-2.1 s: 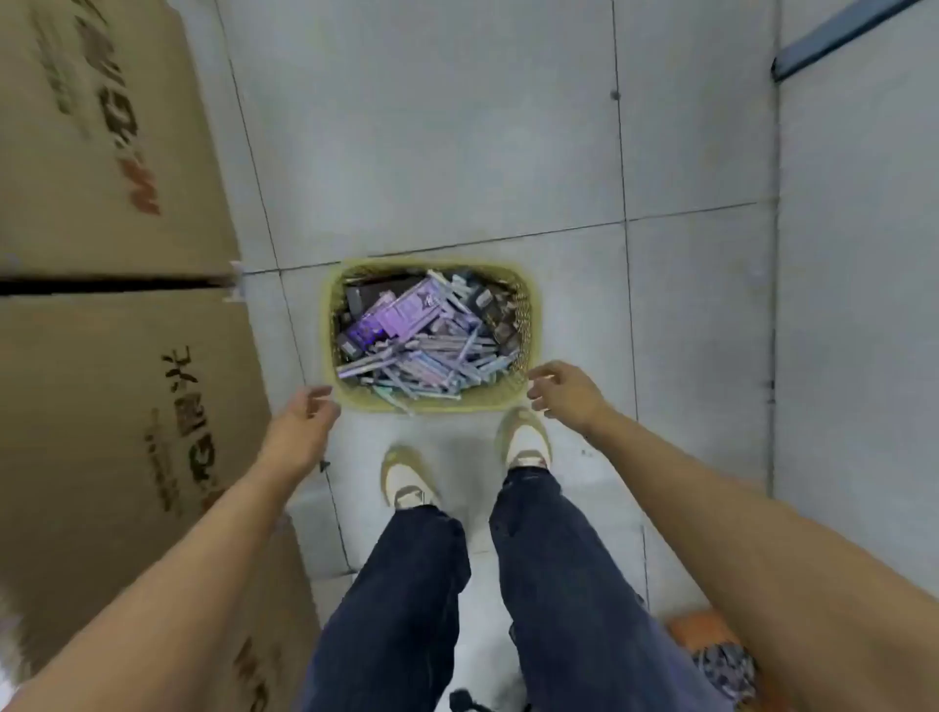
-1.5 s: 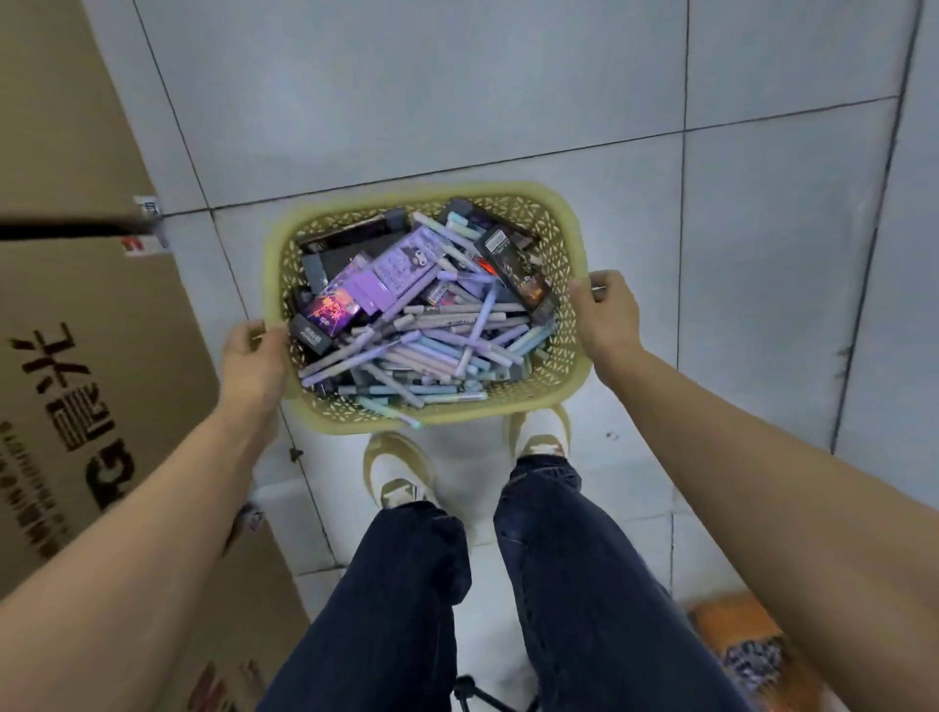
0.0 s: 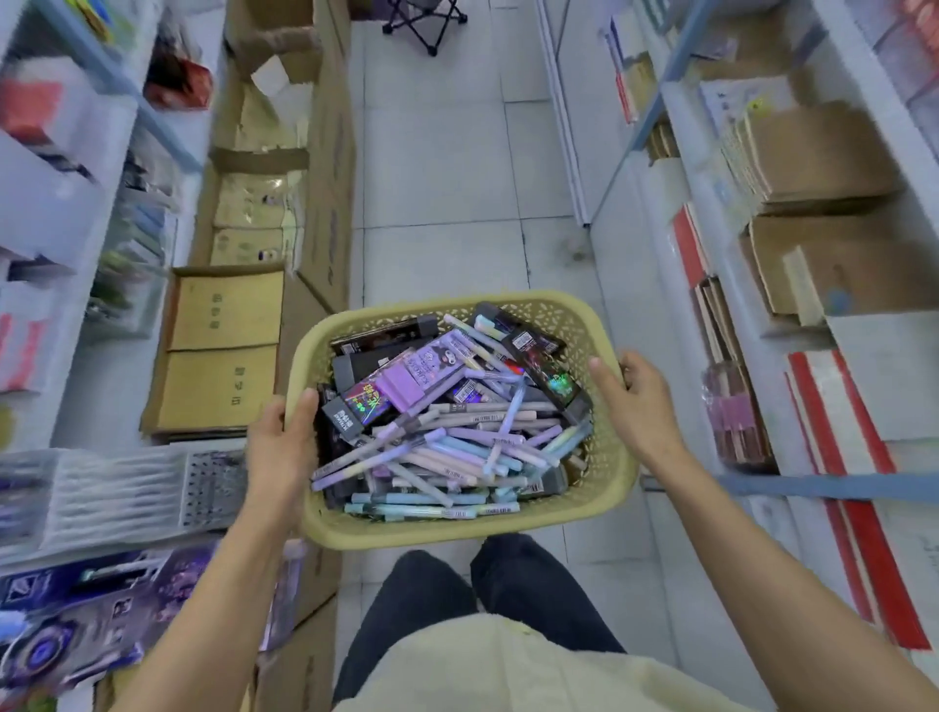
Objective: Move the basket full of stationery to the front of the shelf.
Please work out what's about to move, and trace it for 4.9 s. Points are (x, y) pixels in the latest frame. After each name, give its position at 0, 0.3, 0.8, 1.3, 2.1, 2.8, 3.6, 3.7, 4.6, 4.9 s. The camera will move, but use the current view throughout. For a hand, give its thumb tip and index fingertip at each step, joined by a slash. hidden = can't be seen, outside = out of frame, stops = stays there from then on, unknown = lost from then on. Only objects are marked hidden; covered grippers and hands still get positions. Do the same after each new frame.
yellow plastic stationery basket: (461, 420) (468, 236) (480, 13) outside outside outside outside outside outside outside
black printed pencil lead case: (546, 373) (542, 177) outside outside outside outside outside outside outside outside
purple Kuromi pencil lead case: (425, 370) (435, 185) outside outside outside outside outside outside outside outside
left hand: (309, 386)/(319, 401) (337, 200)/(347, 224) outside/(374, 16) outside outside outside outside outside outside outside
right hand: (591, 357)/(598, 379) (583, 189)/(594, 214) outside/(592, 0) outside outside outside outside outside outside outside

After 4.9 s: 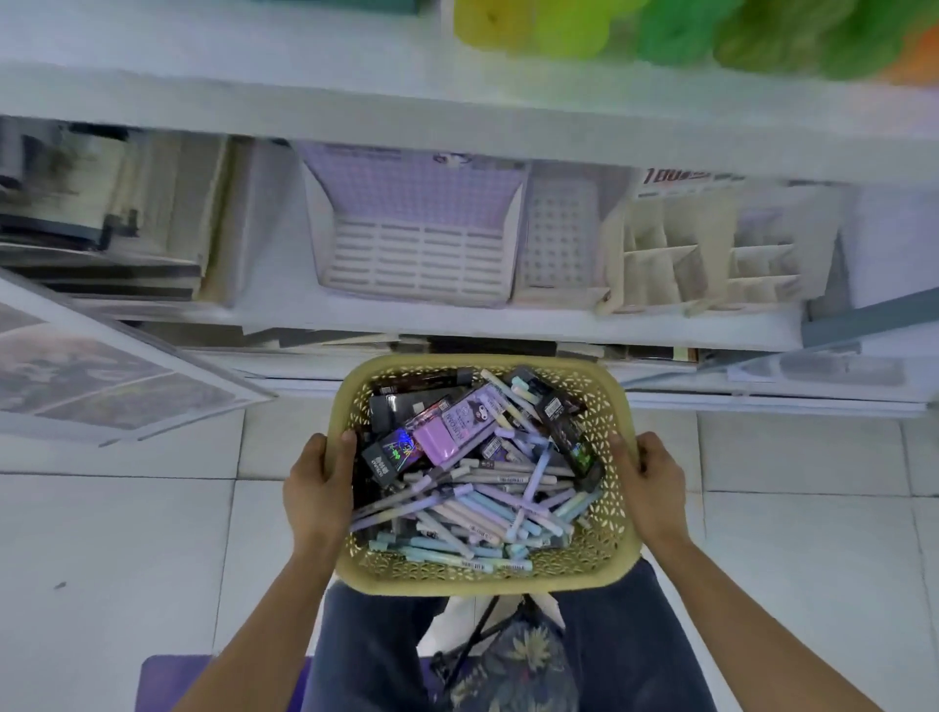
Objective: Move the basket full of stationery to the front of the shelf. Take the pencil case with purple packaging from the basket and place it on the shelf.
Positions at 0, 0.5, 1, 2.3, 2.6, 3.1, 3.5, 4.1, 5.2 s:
yellow plastic stationery basket: (484, 474) (487, 467) (488, 446) (490, 445) (490, 445) (490, 445) (490, 445) (490, 445) hidden
black printed pencil lead case: (569, 439) (540, 443) (529, 432) (523, 425) (494, 427) (481, 408) (462, 413) (457, 423) (376, 308)
purple Kuromi pencil lead case: (459, 423) (471, 433) (477, 422) (466, 412) (468, 421) (442, 426) (428, 426) (412, 390) (314, 327)
left hand: (345, 431)/(339, 471) (401, 443)/(396, 466) (422, 429)/(421, 446) (467, 414)/(461, 408) (467, 410)/(464, 406) (447, 405)/(451, 408) (444, 415)/(435, 413) (439, 389)/(424, 360) (316, 314)/(311, 284)
right hand: (616, 436)/(626, 466) (567, 441)/(576, 460) (553, 429)/(556, 442) (508, 411)/(516, 402) (481, 412)/(481, 405) (479, 384)/(482, 380) (469, 399)/(481, 398) (452, 391)/(451, 365) (386, 233)/(386, 228)

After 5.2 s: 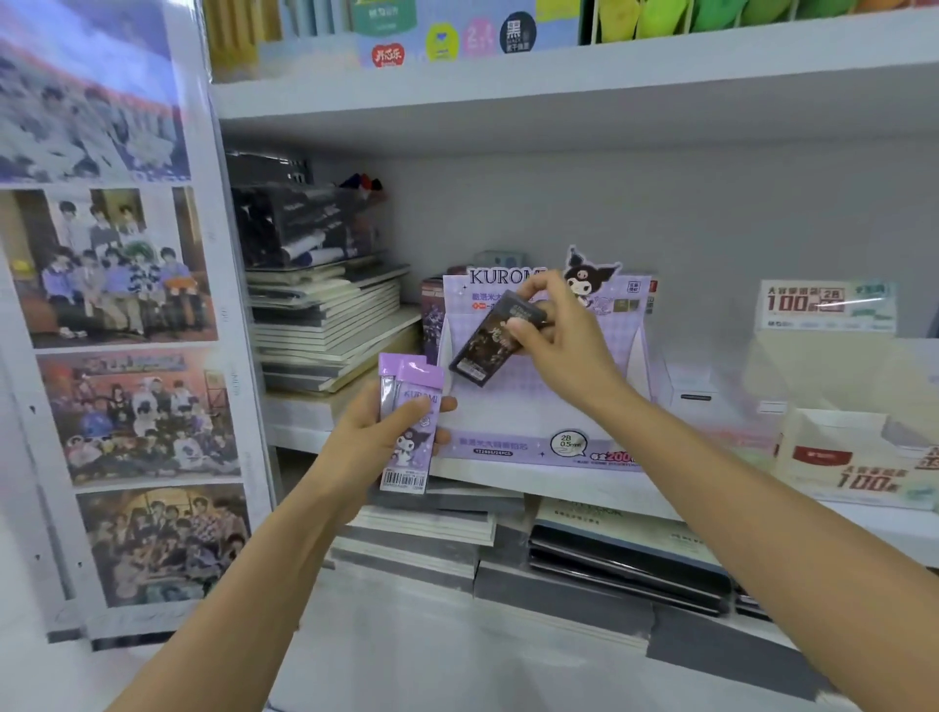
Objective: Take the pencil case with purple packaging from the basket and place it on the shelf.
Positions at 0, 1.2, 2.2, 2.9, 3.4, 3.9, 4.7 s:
black printed pencil lead case: (497, 338) (480, 356) stops
purple Kuromi pencil lead case: (412, 427) (420, 432) (552, 322) (528, 354) (522, 361) hidden hidden
purple Kuromi pencil lead case: (393, 374) (391, 402) (440, 421) (457, 411) (463, 411) (513, 386) (528, 361)
left hand: (424, 398)/(428, 381) (433, 404)/(433, 385) (458, 379)/(464, 378) (459, 390)/(460, 364) (467, 392)/(467, 359) (506, 381)/(489, 357) (505, 461)/(513, 412)
right hand: (515, 322)/(518, 301) (492, 330)/(487, 313) (574, 293)/(572, 288) (529, 325)/(526, 311) (529, 335)/(524, 317) (518, 341)/(510, 317) (529, 334)/(519, 315)

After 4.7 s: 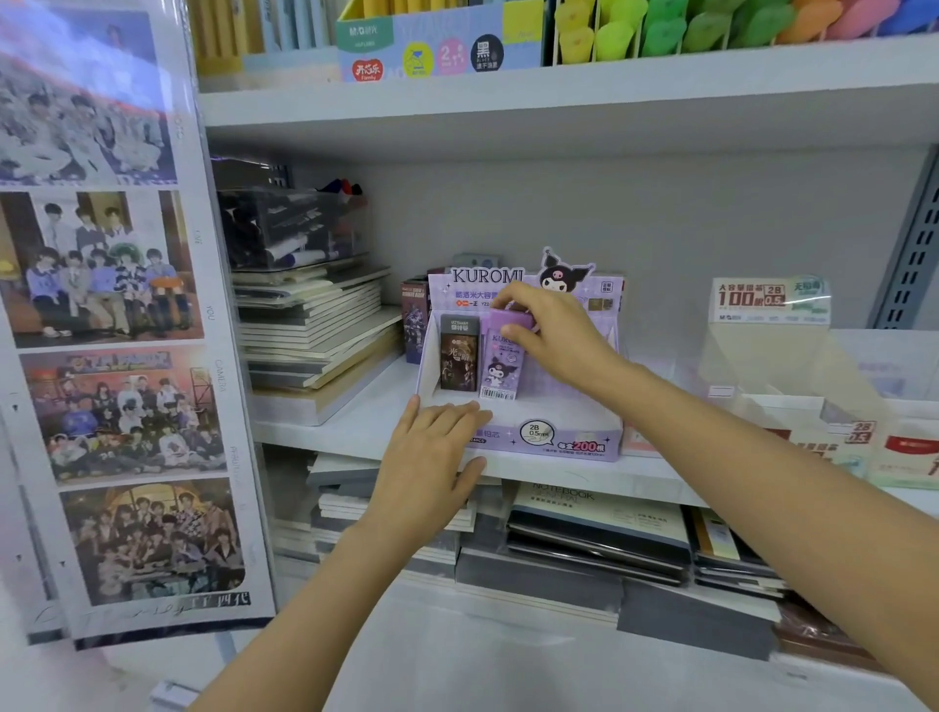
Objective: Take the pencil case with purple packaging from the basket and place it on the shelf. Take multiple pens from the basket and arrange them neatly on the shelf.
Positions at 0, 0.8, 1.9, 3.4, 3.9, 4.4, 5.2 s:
lilac pen: hidden hidden hidden outside (695, 605) (723, 417) (671, 319)
light blue pen: hidden hidden hidden hidden (644, 596) (570, 386) (582, 375)
white-capped pale pink pen: hidden hidden hidden outside (626, 553) (570, 411) (555, 344)
left hand: (483, 448)/(490, 403) (485, 474)/(485, 437) outside outside (659, 552)/(675, 583) (595, 406)/(608, 420) (586, 332)/(606, 347)
right hand: (503, 329)/(495, 312) (529, 391)/(520, 380) outside outside (703, 515)/(683, 494) (718, 342)/(713, 356) (674, 281)/(673, 278)

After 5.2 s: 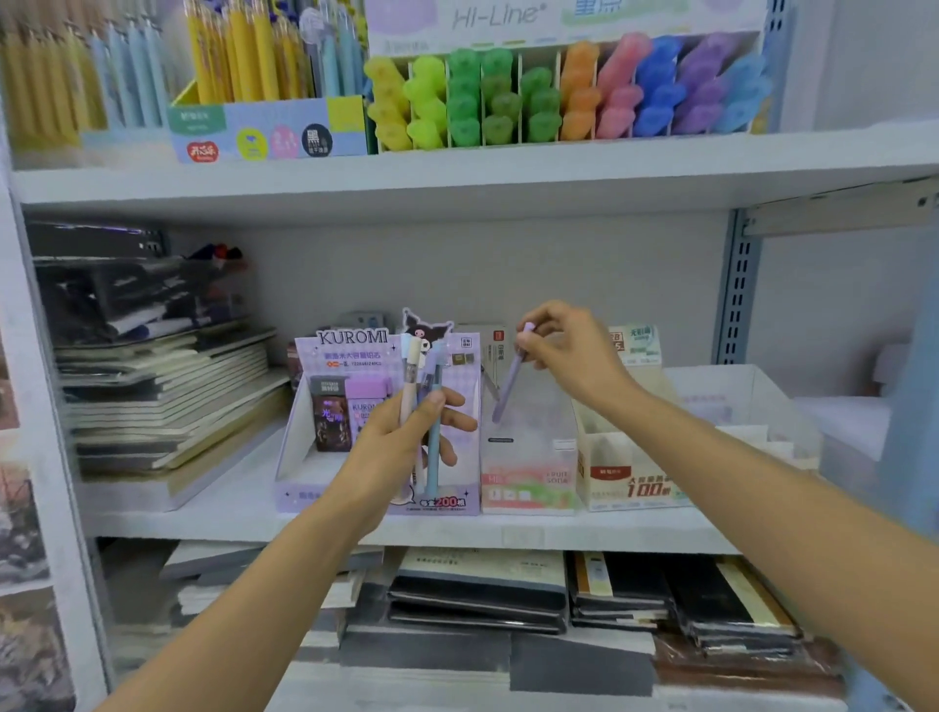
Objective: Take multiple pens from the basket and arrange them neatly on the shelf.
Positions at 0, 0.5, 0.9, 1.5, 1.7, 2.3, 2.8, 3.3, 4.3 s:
lilac pen: (512, 373) (502, 381) (495, 390) stops
light blue pen: (434, 433) (432, 425) (432, 427) (459, 419) (485, 372) (520, 362) (512, 384) (505, 393) (505, 393)
lavender pen: hidden hidden hidden (441, 409) (430, 482) (435, 449) (435, 450) (448, 455) (527, 379)
blue and pink gradient pen: hidden hidden hidden (433, 397) (436, 399) (434, 410) (432, 419) (445, 423) (431, 446)
white-capped pale pink pen: (409, 404) (409, 402) (407, 403) (421, 399) (423, 399) (415, 390) (415, 406) (432, 407) (408, 416)
left hand: (436, 390)/(460, 403) (436, 387)/(461, 398) (444, 393)/(463, 397) (468, 387)/(483, 393) (467, 388)/(483, 392) (440, 400)/(458, 391) (448, 401)/(469, 398) (463, 397)/(492, 412) (440, 405)/(465, 396)
right hand: (523, 335)/(523, 332) (505, 345)/(508, 343) (494, 351)/(499, 345) (487, 342)/(474, 341) (510, 329)/(497, 322) (535, 326)/(524, 323) (521, 345)/(516, 340) (476, 357)/(473, 356) (531, 339)/(533, 346)

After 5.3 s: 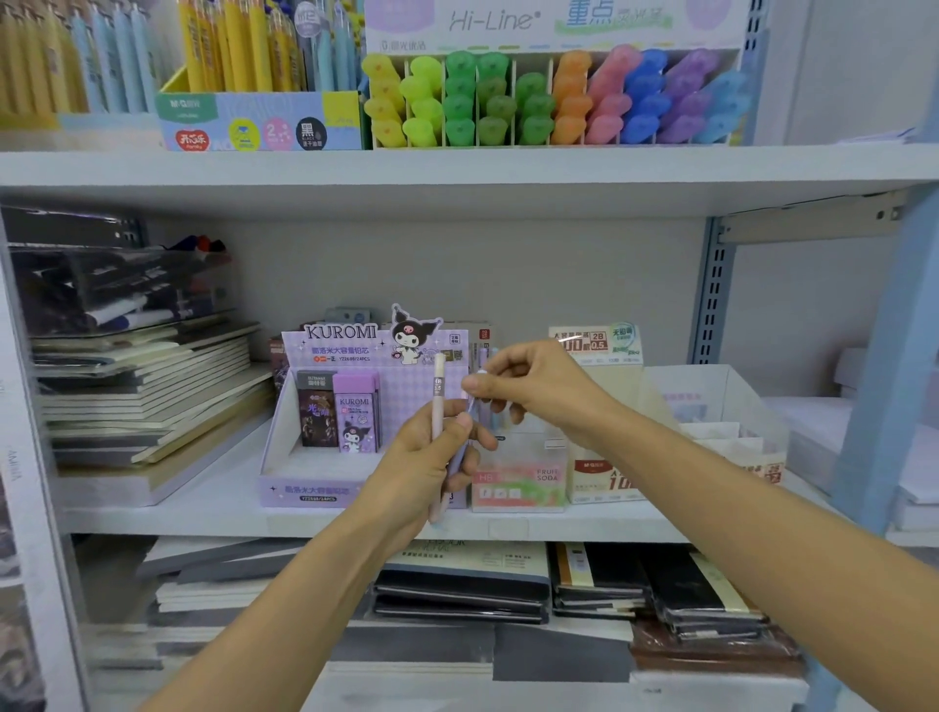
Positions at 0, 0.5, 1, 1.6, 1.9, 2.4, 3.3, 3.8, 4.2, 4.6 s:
blue and pink gradient pen: (459, 448) (490, 404) (536, 366) (522, 382) (523, 388) (523, 388) (524, 388) (524, 388) hidden hidden
white-capped pale pink pen: (437, 423) (444, 423) (439, 419) (457, 413) (454, 412) (510, 372) (539, 384) (539, 391) hidden hidden
left hand: (465, 412)/(480, 411) (473, 409)/(489, 420) (453, 401)/(463, 416) (463, 408)/(487, 413) (463, 405)/(486, 409) (491, 400)/(503, 387) (508, 470)/(522, 420) (510, 484)/(518, 423) outside outside
right hand: (464, 381)/(473, 385) (519, 346)/(510, 336) (555, 326)/(547, 317) (528, 347)/(521, 335) (525, 344)/(525, 337) (527, 326)/(523, 329) (534, 345)/(539, 333) (552, 354)/(549, 335) outside outside

